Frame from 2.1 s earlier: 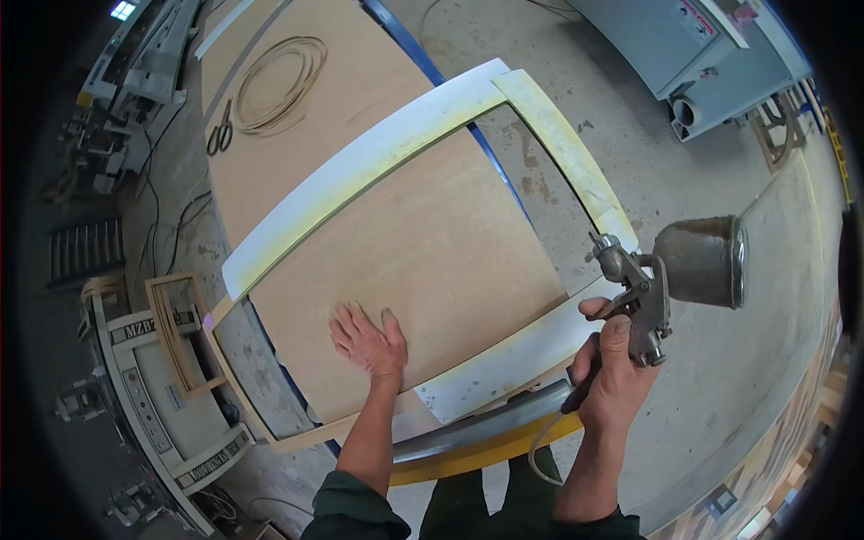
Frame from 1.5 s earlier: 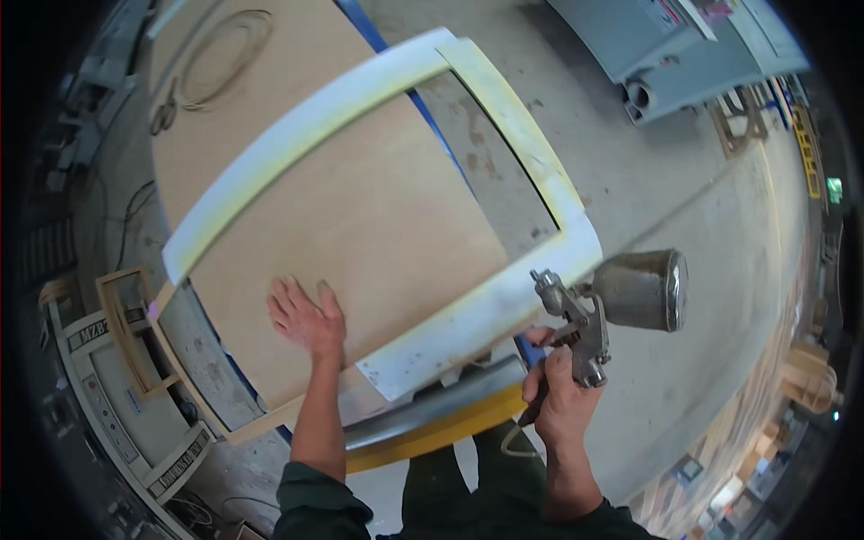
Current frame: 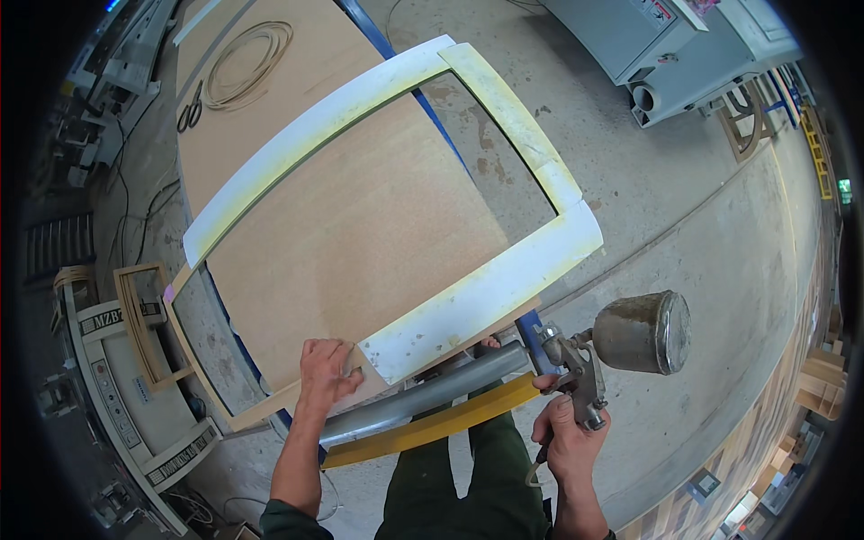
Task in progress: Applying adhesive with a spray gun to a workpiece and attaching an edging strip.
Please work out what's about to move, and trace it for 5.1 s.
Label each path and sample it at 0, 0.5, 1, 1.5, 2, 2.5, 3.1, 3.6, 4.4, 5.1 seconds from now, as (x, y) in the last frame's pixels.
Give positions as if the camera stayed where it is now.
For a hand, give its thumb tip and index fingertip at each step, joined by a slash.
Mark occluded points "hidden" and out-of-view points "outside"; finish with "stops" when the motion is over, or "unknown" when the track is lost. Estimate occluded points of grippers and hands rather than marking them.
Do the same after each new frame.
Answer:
metal spray gun with cup: (594, 356) (587, 323) (575, 185) (521, 239) (474, 289) (485, 300) (490, 299) (470, 296) (467, 314) (514, 321)
left hand: (354, 375)/(351, 347) (330, 306)/(303, 282) (352, 273)/(322, 255) (344, 270)/(324, 254) (256, 184)/(243, 154) (265, 207)/(261, 147) (224, 206)/(199, 187) (201, 249)/(180, 235) (346, 149)/(340, 122) (337, 138)/(340, 127)
right hand: (561, 392)/(545, 395) (552, 365)/(535, 354) (531, 209)/(508, 234) (488, 274)/(475, 281) (439, 324)/(447, 317) (451, 329)/(459, 323) (456, 330)/(467, 318) (440, 331)/(443, 328) (428, 347)/(426, 348) (480, 352)/(469, 356)

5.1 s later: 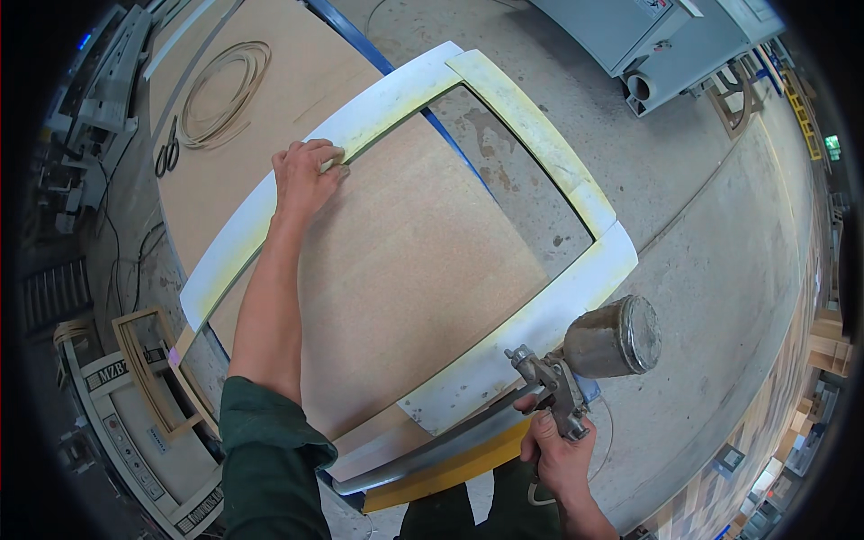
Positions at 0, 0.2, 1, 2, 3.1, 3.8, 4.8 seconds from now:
metal spray gun with cup: (570, 367) (572, 368) (572, 361) (618, 270) (609, 71) (551, 66) (552, 73)
left hand: (338, 170)/(340, 156) (334, 170)/(339, 155) (330, 181)/(341, 170) (338, 169)/(338, 147) (342, 181)/(338, 153) (345, 192)/(334, 152) (335, 185)/(341, 170)
right hand: (541, 407)/(524, 407) (544, 408)/(527, 408) (545, 401)/(528, 402) (563, 300)/(544, 304) (611, 56)/(584, 70) (537, 60)/(532, 84) (539, 71)/(535, 96)

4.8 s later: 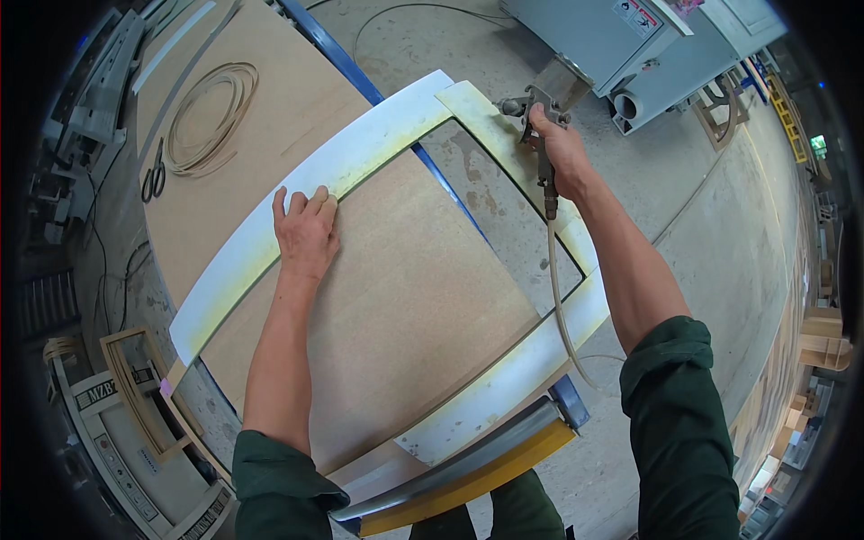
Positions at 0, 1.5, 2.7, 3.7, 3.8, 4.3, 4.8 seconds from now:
metal spray gun with cup: (544, 105) (552, 347) (543, 363) (564, 369) (562, 357) (599, 327) (594, 341)
left hand: (323, 222)/(329, 206) (331, 217)/(331, 207) (332, 217)/(334, 206) (329, 217)/(330, 206) (331, 216)/(331, 205) (325, 221)/(322, 212) (316, 214)/(311, 220)
right hand: (531, 104)/(526, 127) (494, 365)/(483, 366) (480, 383)/(474, 384) (510, 389)/(498, 393) (504, 384)/(498, 385) (556, 362)/(536, 365) (571, 402)/(553, 398)

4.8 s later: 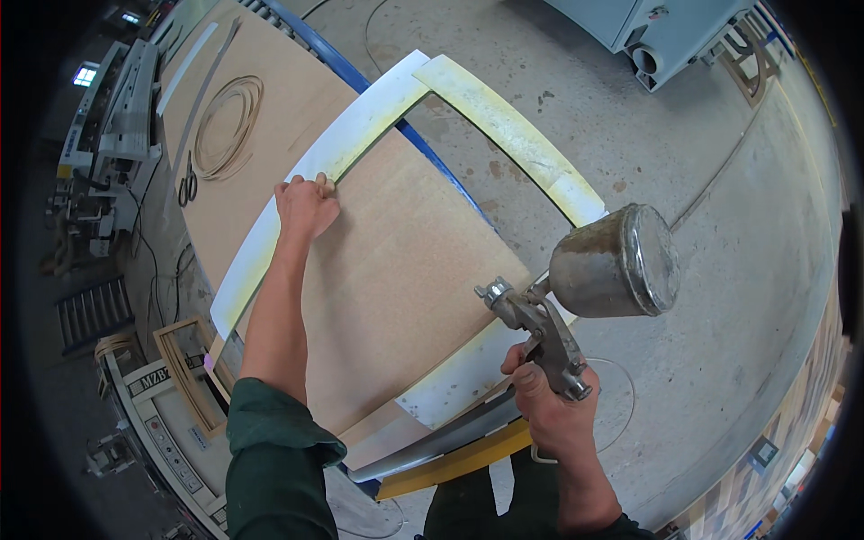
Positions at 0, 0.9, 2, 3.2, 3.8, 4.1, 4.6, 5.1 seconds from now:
metal spray gun with cup: (559, 300) (539, 292) (594, 274) (633, 279) (532, 374) (488, 422) (500, 415) (498, 406)
left hand: (323, 197)/(321, 203) (324, 184)/(318, 206) (324, 182)/(319, 206) (324, 185)/(316, 211) (325, 186)/(331, 176) (319, 188)/(322, 167) (314, 198)/(314, 186) (318, 217)/(313, 198)
right hand: (520, 364)/(519, 361) (493, 353)/(507, 344) (554, 318)/(550, 326) (589, 322)/(579, 324) (491, 423)/(493, 399) (448, 455)/(457, 431) (462, 449)/(460, 439) (459, 438)/(461, 432)

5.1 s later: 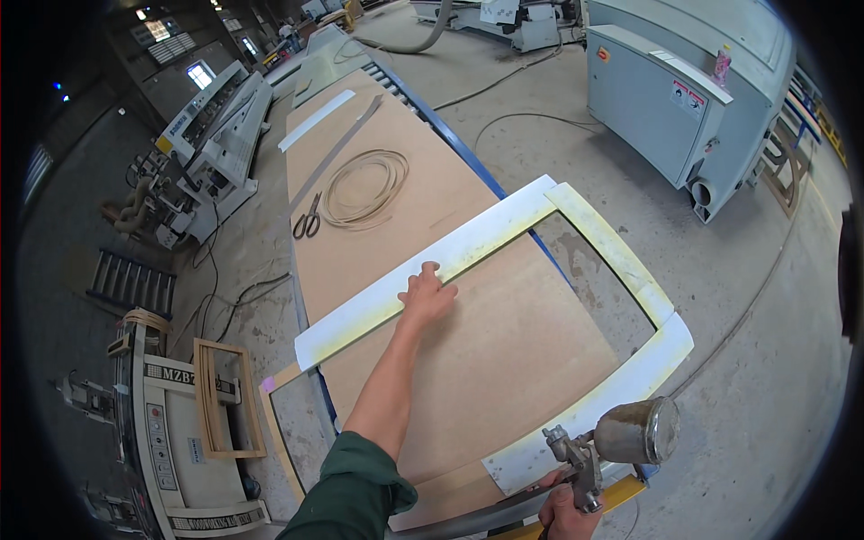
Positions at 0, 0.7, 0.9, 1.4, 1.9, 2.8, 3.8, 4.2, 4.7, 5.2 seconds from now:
metal spray gun with cup: (597, 451) (535, 509) (521, 524) outside (489, 537) (519, 446) (555, 442) (529, 453) (484, 473) (548, 464)
left hand: (447, 290)/(443, 274) (453, 297)/(451, 290) (452, 299)/(451, 286) (448, 325)/(446, 294) (410, 299)/(413, 297) (391, 315)/(414, 297) stops
right hand: (558, 480)/(556, 479) (489, 524)/(486, 526) (477, 538)/outside outside outside (481, 452)/(471, 464) (520, 442)/(505, 456) (493, 461)/(480, 476) (440, 489)/(442, 496) (508, 472)/(494, 480)

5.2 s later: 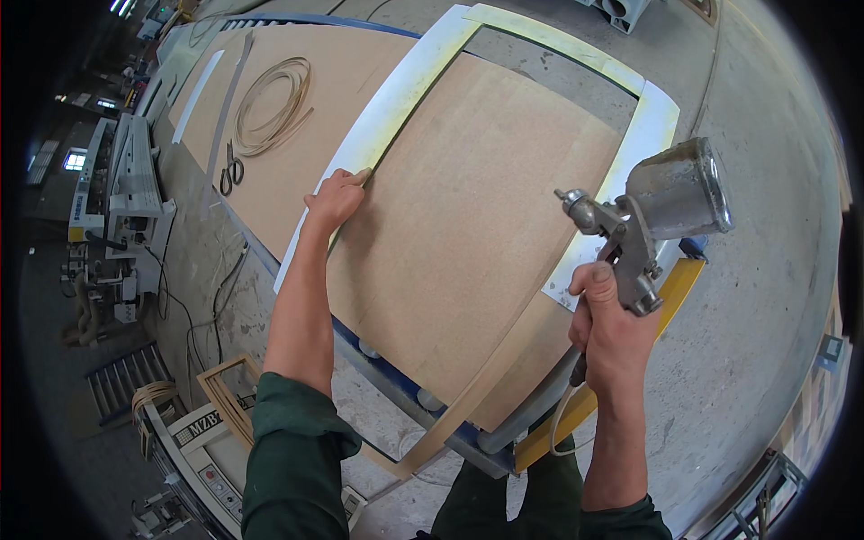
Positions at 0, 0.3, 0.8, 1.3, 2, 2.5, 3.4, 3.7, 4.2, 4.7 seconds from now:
metal spray gun with cup: (635, 227) (591, 278) (669, 189) (570, 326) (551, 350) (489, 393) (480, 406) (515, 386) (493, 402) (540, 349)
left hand: (356, 199)/(365, 170) (351, 194)/(366, 171) (349, 194)/(364, 173) (354, 193)/(366, 169) (355, 173)/(351, 154) (352, 153)/(361, 173) (364, 149)/(354, 155) (370, 149)/(357, 155) (366, 141)/(359, 177) (362, 148)/(354, 168)
right hand: (599, 257)/(581, 288) (561, 324)/(553, 334) (647, 211)/(624, 246) (532, 374)/(527, 377) (497, 376)/(487, 382) (448, 430)/(453, 427) (438, 449)/(447, 441) (465, 423)/(479, 399) (448, 441)/(458, 435) (499, 384)/(495, 396)

